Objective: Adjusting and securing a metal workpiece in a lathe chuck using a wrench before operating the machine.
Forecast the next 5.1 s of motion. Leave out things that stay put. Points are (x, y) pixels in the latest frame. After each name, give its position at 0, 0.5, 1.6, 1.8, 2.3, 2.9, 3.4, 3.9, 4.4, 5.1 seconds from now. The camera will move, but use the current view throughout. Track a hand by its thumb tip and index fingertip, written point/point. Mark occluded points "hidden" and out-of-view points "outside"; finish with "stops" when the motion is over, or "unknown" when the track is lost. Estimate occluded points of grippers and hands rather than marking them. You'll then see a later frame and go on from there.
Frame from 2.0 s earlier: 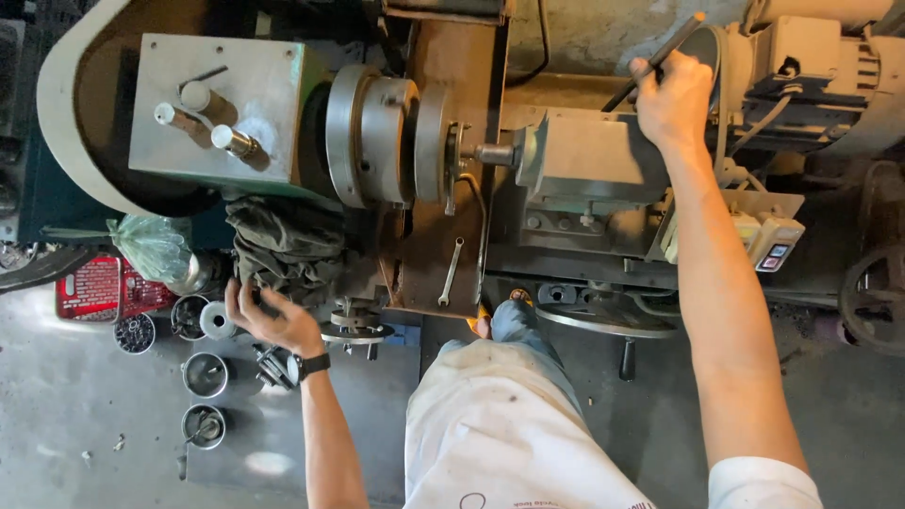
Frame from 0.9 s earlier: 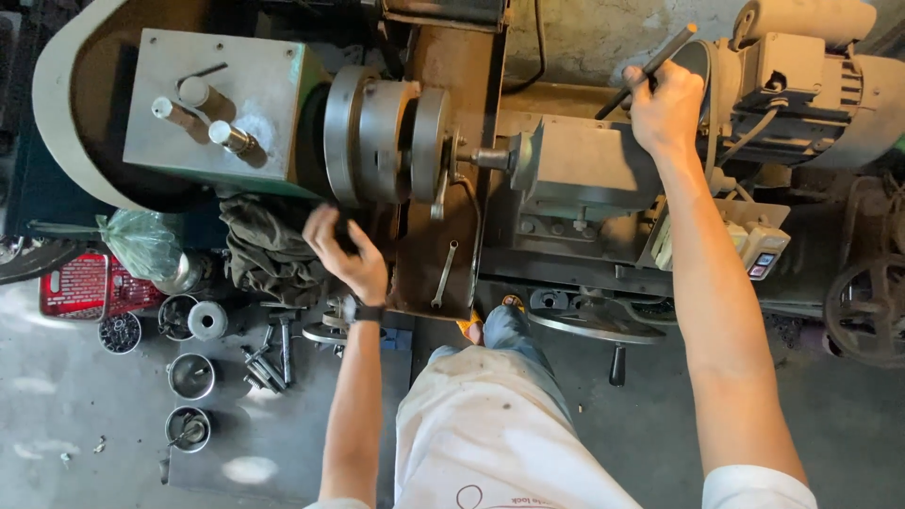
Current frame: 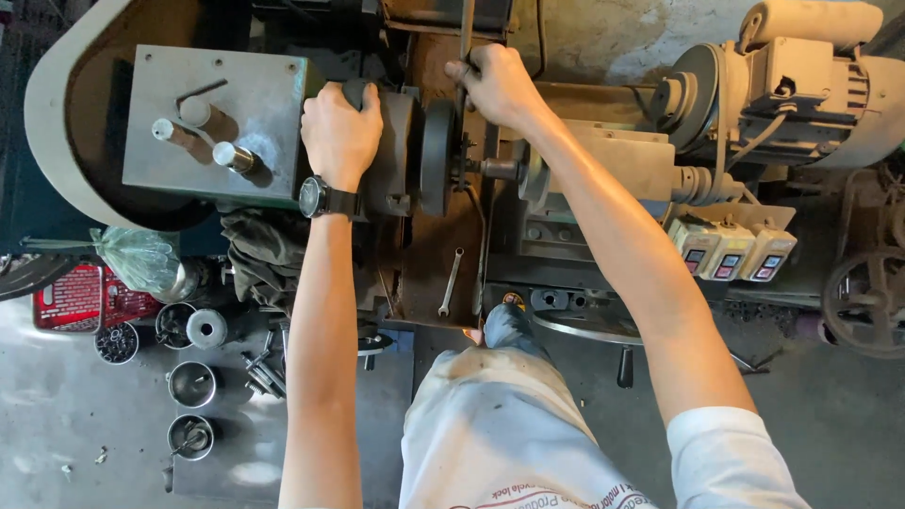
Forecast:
long metal rod: (464, 57) hidden (666, 77) (675, 84) (468, 306) stops
combination wrench: (451, 283) (451, 283) (451, 283) (451, 283) (451, 283) (449, 291) (473, 241) (467, 220) (462, 216) (470, 225)
left hand: (370, 86)/(353, 105) (366, 131)/(340, 121) (371, 217)/(341, 205) (367, 243)/(346, 229) unknown

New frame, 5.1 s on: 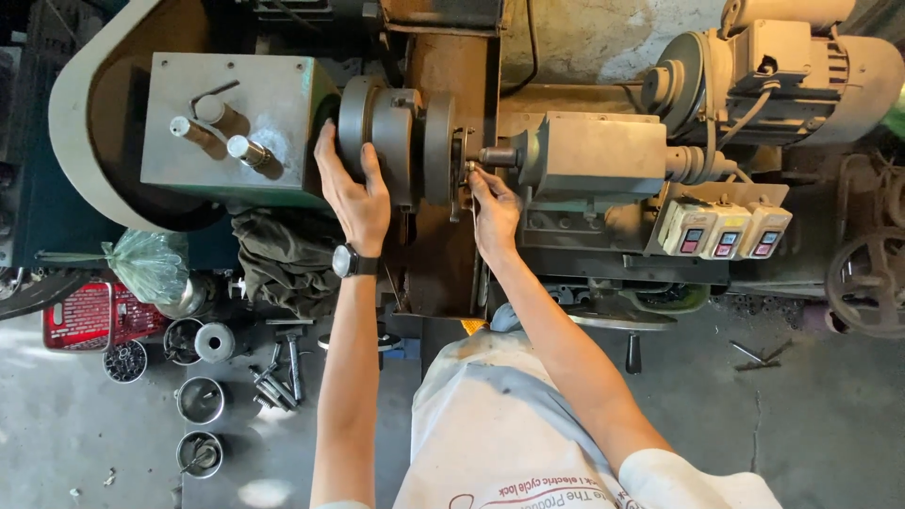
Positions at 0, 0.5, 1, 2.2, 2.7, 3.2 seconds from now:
round steel lathe chuck: (390, 143) (395, 141) (391, 140) (394, 142) (399, 142) (391, 177)
combination wrench: (474, 205) (469, 191) (489, 204) (474, 197) (467, 273) (463, 276)
left hand: (363, 141)/(334, 119) (371, 94)/(342, 88) (368, 158)/(336, 142) (368, 117)/(342, 99) (380, 77)/(355, 78) (381, 232)/(360, 210)
right hand: (474, 173)/(474, 169) (469, 178)/(471, 189) (489, 179)/(487, 178) (476, 176)/(478, 183) (470, 240)/(477, 236) (469, 240)/(475, 235)

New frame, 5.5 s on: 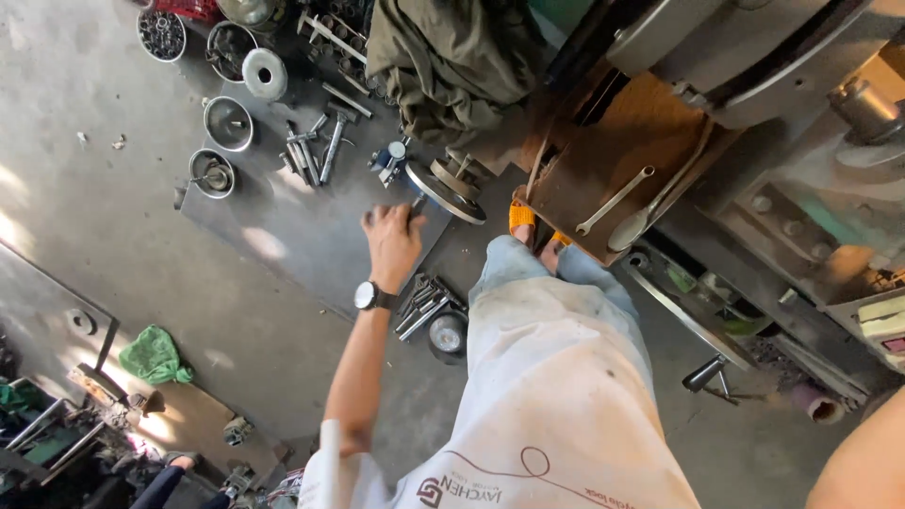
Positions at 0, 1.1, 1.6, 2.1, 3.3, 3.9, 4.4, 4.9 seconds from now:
round steel lathe chuck: (721, 42) (721, 42) (721, 42) (721, 42) (721, 42) (721, 42) (721, 42) outside
small lathe handwheel: (445, 191) (452, 191) (453, 194) (461, 195) (501, 206) (451, 183) (477, 202) (523, 228)
left hand: (425, 218)/(413, 216) (443, 181)/(413, 181) (434, 183)/(422, 185) (442, 168)/(399, 174) (483, 175)/(471, 158) (437, 174)/(412, 165) (498, 172)/(444, 154) outside

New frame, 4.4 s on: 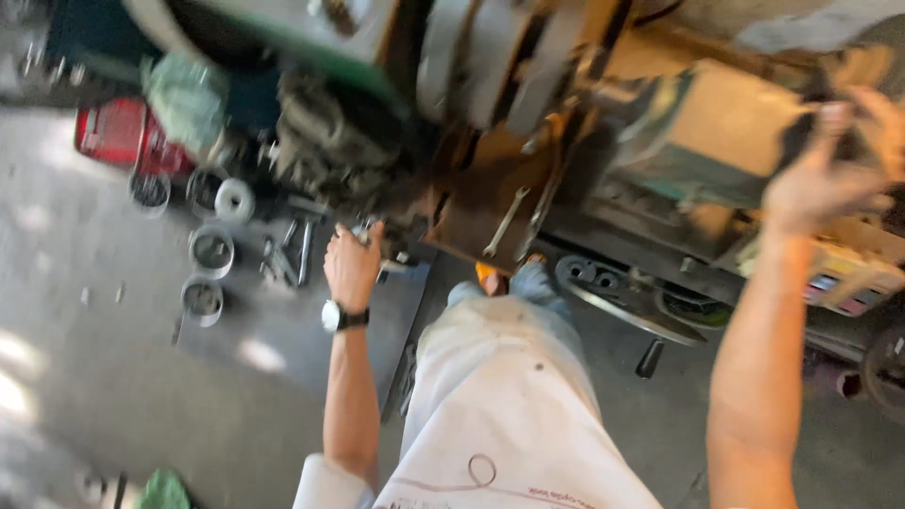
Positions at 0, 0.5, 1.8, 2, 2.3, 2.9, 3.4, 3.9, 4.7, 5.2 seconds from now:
round steel lathe chuck: (485, 59) (485, 33) (480, 62) (480, 62) (480, 62) (479, 49) (486, 38) (486, 38) (473, 47) (492, 40)
long metal rod: (865, 124) (881, 114) hidden hidden (847, 116) (876, 127) (874, 119) stops
small lathe handwheel: (379, 249) (410, 258) (374, 248) (375, 248) (373, 251) (440, 280) (440, 280) (386, 253) (427, 279) (427, 279)
left hand: (381, 220)/(340, 217) outside (361, 238)/(337, 237) (361, 238)/(341, 239) (363, 224)/(330, 234) outside (413, 196)/(413, 174) (367, 243)/(345, 247) outside (436, 145)/(422, 118)
right hand: (848, 103)/(847, 94) (866, 94)/(869, 84) (760, 103)/(757, 109) (761, 108)/(756, 115) (833, 102)/(819, 107) (866, 103)/(866, 90) stops

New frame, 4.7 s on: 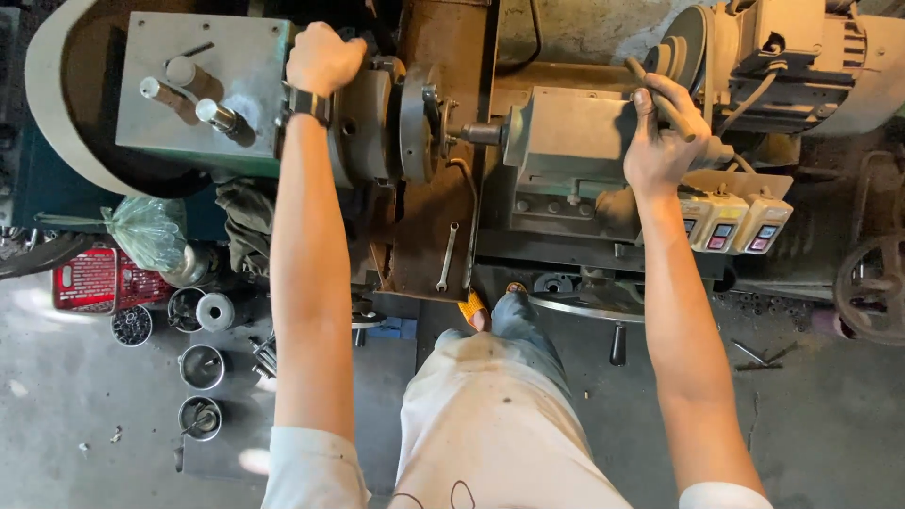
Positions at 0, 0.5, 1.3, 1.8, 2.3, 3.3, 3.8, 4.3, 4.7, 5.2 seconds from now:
small lathe handwheel: (365, 320) (365, 320) (343, 316) (336, 310) (336, 310) (350, 311) (336, 302) (336, 302) (340, 312) (338, 314)
left hand: (362, 40)/(331, 42) (353, 206)/(333, 187) (329, 312)/(308, 321) (361, 33)/(338, 46) (347, 178)/(318, 160) (339, 291)/(312, 299) (357, 33)/(333, 39) (346, 250)/(333, 234) (326, 310)/(307, 327) (339, 301)/(301, 308)

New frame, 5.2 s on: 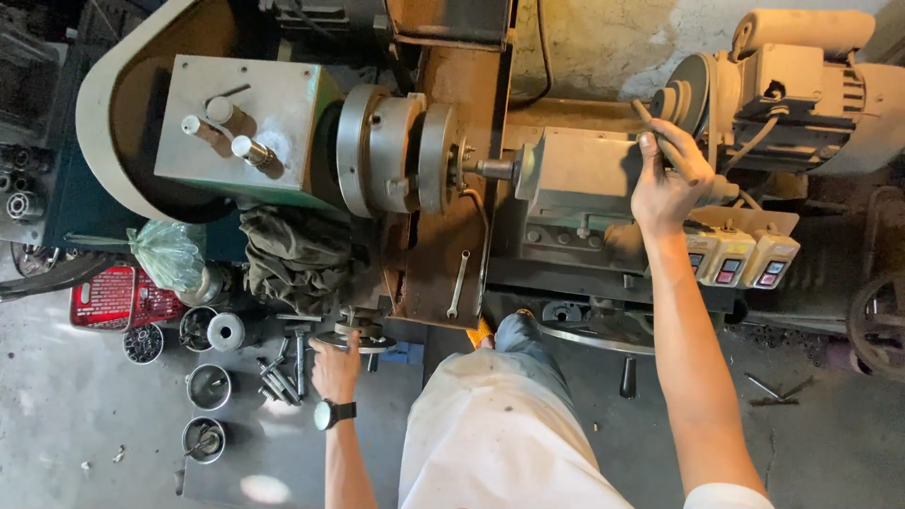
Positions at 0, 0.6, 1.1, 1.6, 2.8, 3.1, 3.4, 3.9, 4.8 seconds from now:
long metal rod: (665, 140) (666, 141) (660, 140) (664, 141) (494, 35) (609, 52) (643, 89) (648, 82) (646, 78)
left hand: (352, 327)/(315, 333) (378, 84)/(360, 101) (369, 240)/(356, 223) (370, 109)/(344, 97) (373, 89)/(352, 95) (366, 117)/(344, 103) (383, 239)/(362, 221) (387, 86)/(358, 88) (385, 82)/(362, 75)
right hand: (648, 130)/(646, 129) (653, 130)/(653, 122) (647, 133)/(648, 125) (649, 131)/(649, 122) (491, 34)/(483, 34) (591, 53)/(593, 57) (633, 84)/(634, 88) (642, 79)/(637, 82) (640, 74)/(635, 81)

